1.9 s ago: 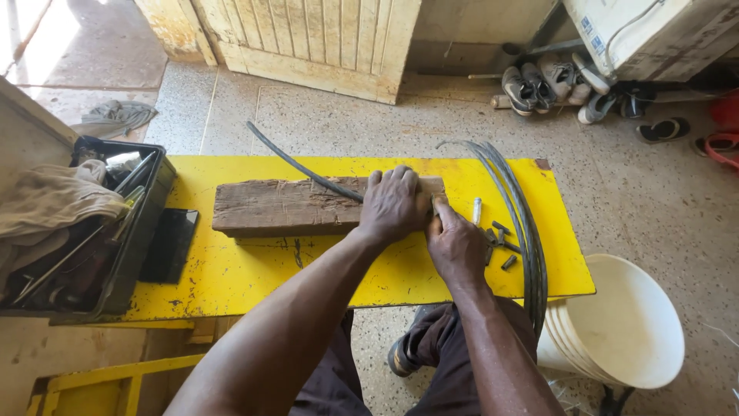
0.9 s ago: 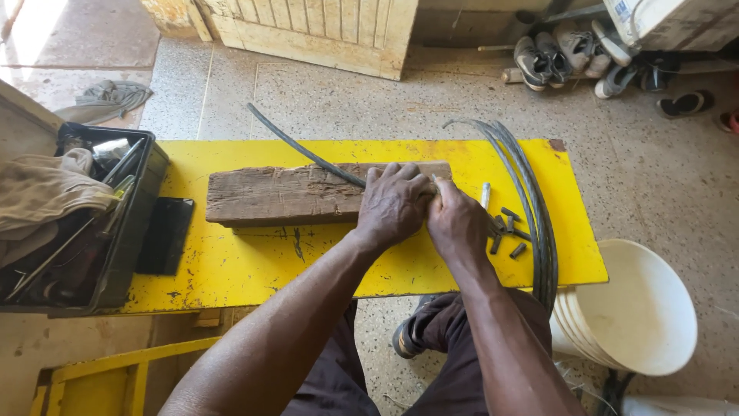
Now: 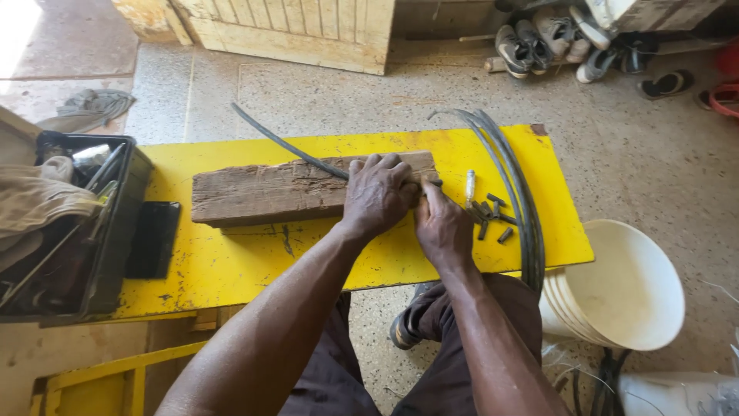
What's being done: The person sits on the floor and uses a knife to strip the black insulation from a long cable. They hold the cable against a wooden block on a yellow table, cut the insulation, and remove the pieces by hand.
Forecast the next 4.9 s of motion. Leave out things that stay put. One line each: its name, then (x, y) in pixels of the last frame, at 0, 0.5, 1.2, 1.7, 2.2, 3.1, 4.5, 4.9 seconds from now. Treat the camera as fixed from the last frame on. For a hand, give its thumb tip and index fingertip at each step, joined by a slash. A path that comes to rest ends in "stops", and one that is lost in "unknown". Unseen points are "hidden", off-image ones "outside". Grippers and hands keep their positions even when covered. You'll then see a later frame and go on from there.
small metal utility knife: hidden hidden hidden (427, 184) (496, 199) (492, 199) (450, 195) (427, 188)
left hand: (416, 190)/(405, 187) (417, 192)/(405, 187) (415, 193)/(404, 189) (416, 191)/(403, 185) (413, 192)/(408, 187) (429, 186)/(433, 181) (419, 191)/(418, 184) (418, 191)/(412, 186)
right hand: (424, 199)/(420, 185) (428, 200)/(421, 185) (425, 188)/(419, 174) (427, 200)/(432, 168) (488, 204)/(503, 190) (487, 209)/(497, 196) (452, 208)/(452, 187) (428, 203)/(428, 183)

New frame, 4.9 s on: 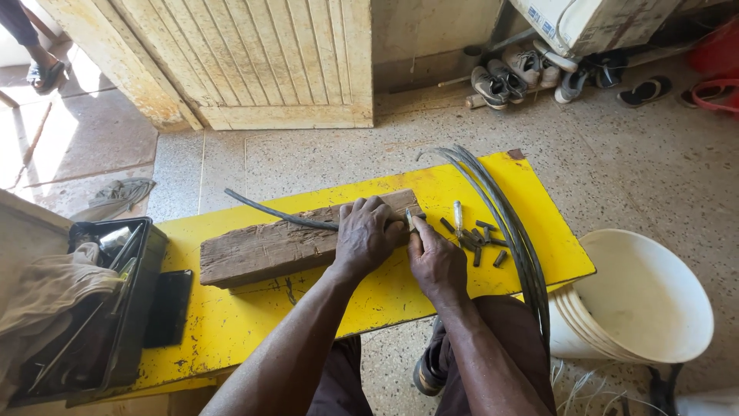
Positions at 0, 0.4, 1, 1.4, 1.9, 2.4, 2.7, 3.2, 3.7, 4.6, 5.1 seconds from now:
small metal utility knife: (411, 223) (411, 221) (403, 213) hidden hidden hidden hidden hidden hidden (434, 207) (422, 216)
right hand: (414, 237)/(411, 218) (416, 236)/(411, 219) (409, 222)/(400, 211) (414, 231)/(407, 222) (416, 228)/(406, 224) (414, 232)/(408, 227) (412, 224)/(405, 224) (414, 235)/(409, 226) (415, 233)/(408, 220) (441, 219)/(436, 209) (429, 227)/(424, 226)

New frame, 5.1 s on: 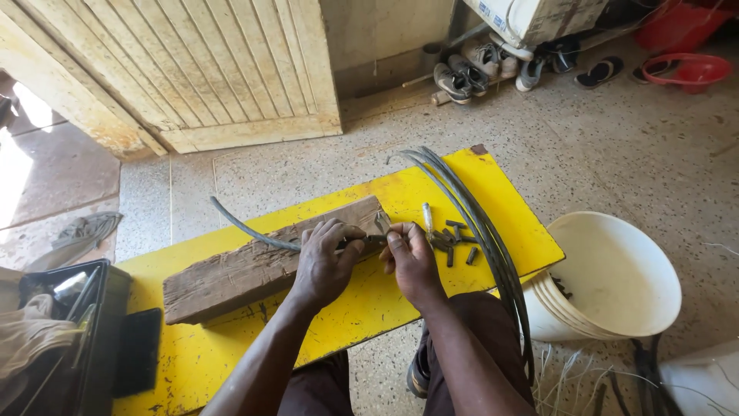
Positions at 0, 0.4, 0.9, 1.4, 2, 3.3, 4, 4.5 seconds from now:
short black cable: (291, 247) (283, 250) (290, 244) (300, 240) (294, 237) (281, 245) (261, 251) (265, 304)
small metal utility knife: (385, 225) (393, 250) (396, 273) hidden hidden (407, 282) (401, 276) (426, 289)
brown wooden block: (278, 262) (278, 262) (278, 262) (278, 262) (278, 262) (278, 262) (281, 263) (288, 313)
short black insulation piece: hidden hidden hidden hidden (388, 272) (457, 252) hidden hidden
left hand: (364, 244)/(365, 238) (358, 239)/(359, 233) (365, 241)/(367, 237) (370, 255)/(367, 250) (374, 259)/(372, 250) (378, 255)/(373, 247) (351, 225)/(342, 222) (364, 285)/(359, 276)
right hand: (393, 235)/(389, 234) (395, 260)/(388, 258) (397, 253)/(398, 244) (390, 256)/(381, 259) (391, 255)/(389, 284) (443, 248)/(447, 249) (406, 277)/(405, 269) (422, 288)/(426, 280)

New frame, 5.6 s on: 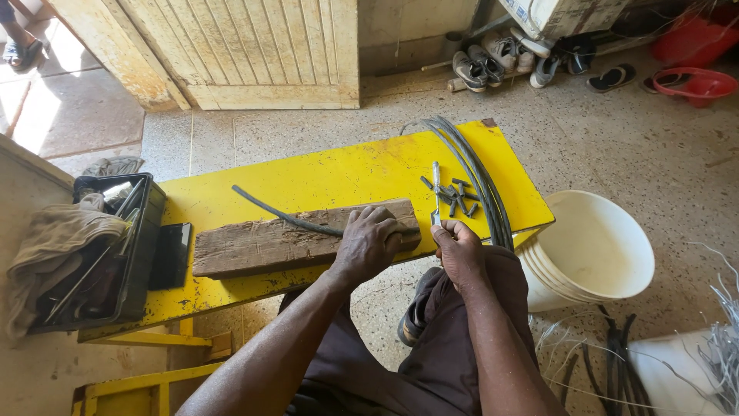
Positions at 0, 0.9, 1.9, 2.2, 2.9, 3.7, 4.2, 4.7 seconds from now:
small metal utility knife: (436, 222) (423, 224) (401, 233) (399, 233) hidden hidden hidden hidden
left hand: (401, 237)/(399, 237) (391, 238)/(389, 233) stops
right hand: (434, 226)/(436, 226) (419, 228)/(422, 229) (406, 239)/(406, 225) (405, 243)/(403, 226) (401, 241)/(399, 225) (400, 229)/(395, 219) (400, 237)/(398, 224) (403, 241)/(400, 224)

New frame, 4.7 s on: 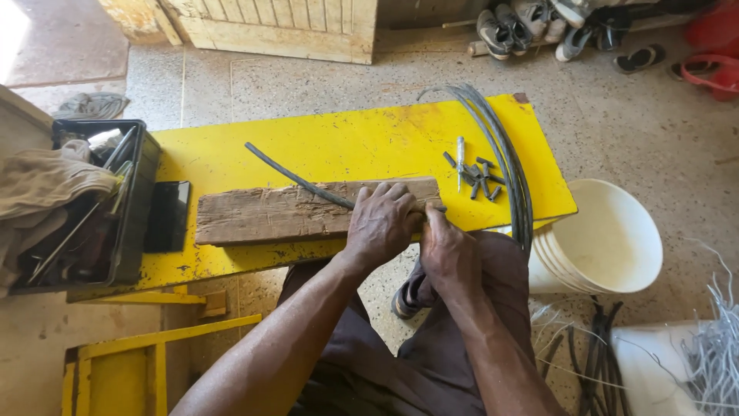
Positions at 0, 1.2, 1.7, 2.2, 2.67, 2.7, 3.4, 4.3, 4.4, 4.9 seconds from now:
left hand: (423, 218)/(409, 215) (422, 218)/(408, 214) (423, 218)/(411, 217) (423, 217)/(412, 215) (422, 216)/(411, 213) (422, 216)/(411, 212) (422, 217)/(415, 215) (425, 223)/(420, 214) (426, 221)/(421, 214) (428, 216)/(427, 208)
right hand: (429, 225)/(426, 207) (428, 232)/(428, 208) (425, 233)/(424, 214) (431, 226)/(427, 208) (432, 233)/(428, 210) (432, 235)/(430, 210) (432, 232)/(431, 207) (441, 195)/(438, 189) (439, 192)/(440, 192) (432, 217)/(435, 200)

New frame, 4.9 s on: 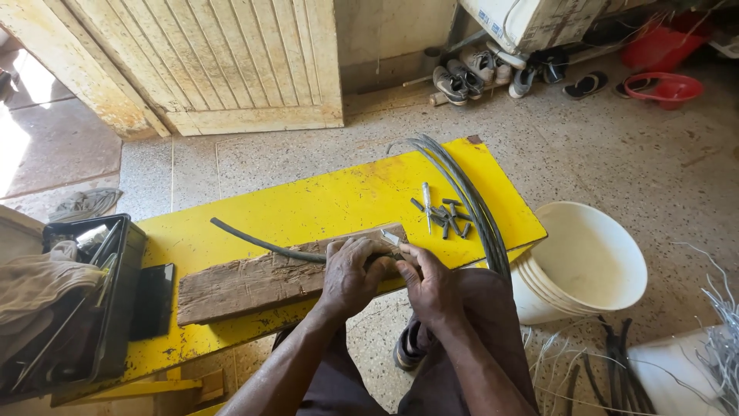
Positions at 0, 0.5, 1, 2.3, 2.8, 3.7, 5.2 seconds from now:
small metal utility knife: (394, 240) (394, 240) (394, 240) (394, 240) (394, 239) (444, 259) (398, 263)
short black insulation piece: hidden (408, 273) hidden (432, 216) hidden hidden hidden
left hand: (393, 261)/(391, 253) (397, 270)/(392, 263) (395, 269)/(391, 260) (383, 261)/(391, 257) (387, 263)/(389, 259) (388, 270)/(384, 266) (389, 269)/(382, 265)
right hand: (398, 260)/(400, 244) (407, 258)/(407, 268) (409, 258)/(404, 264) (427, 219)/(424, 217) (398, 231)/(405, 226) (446, 264)/(443, 262) (400, 269)/(401, 260)

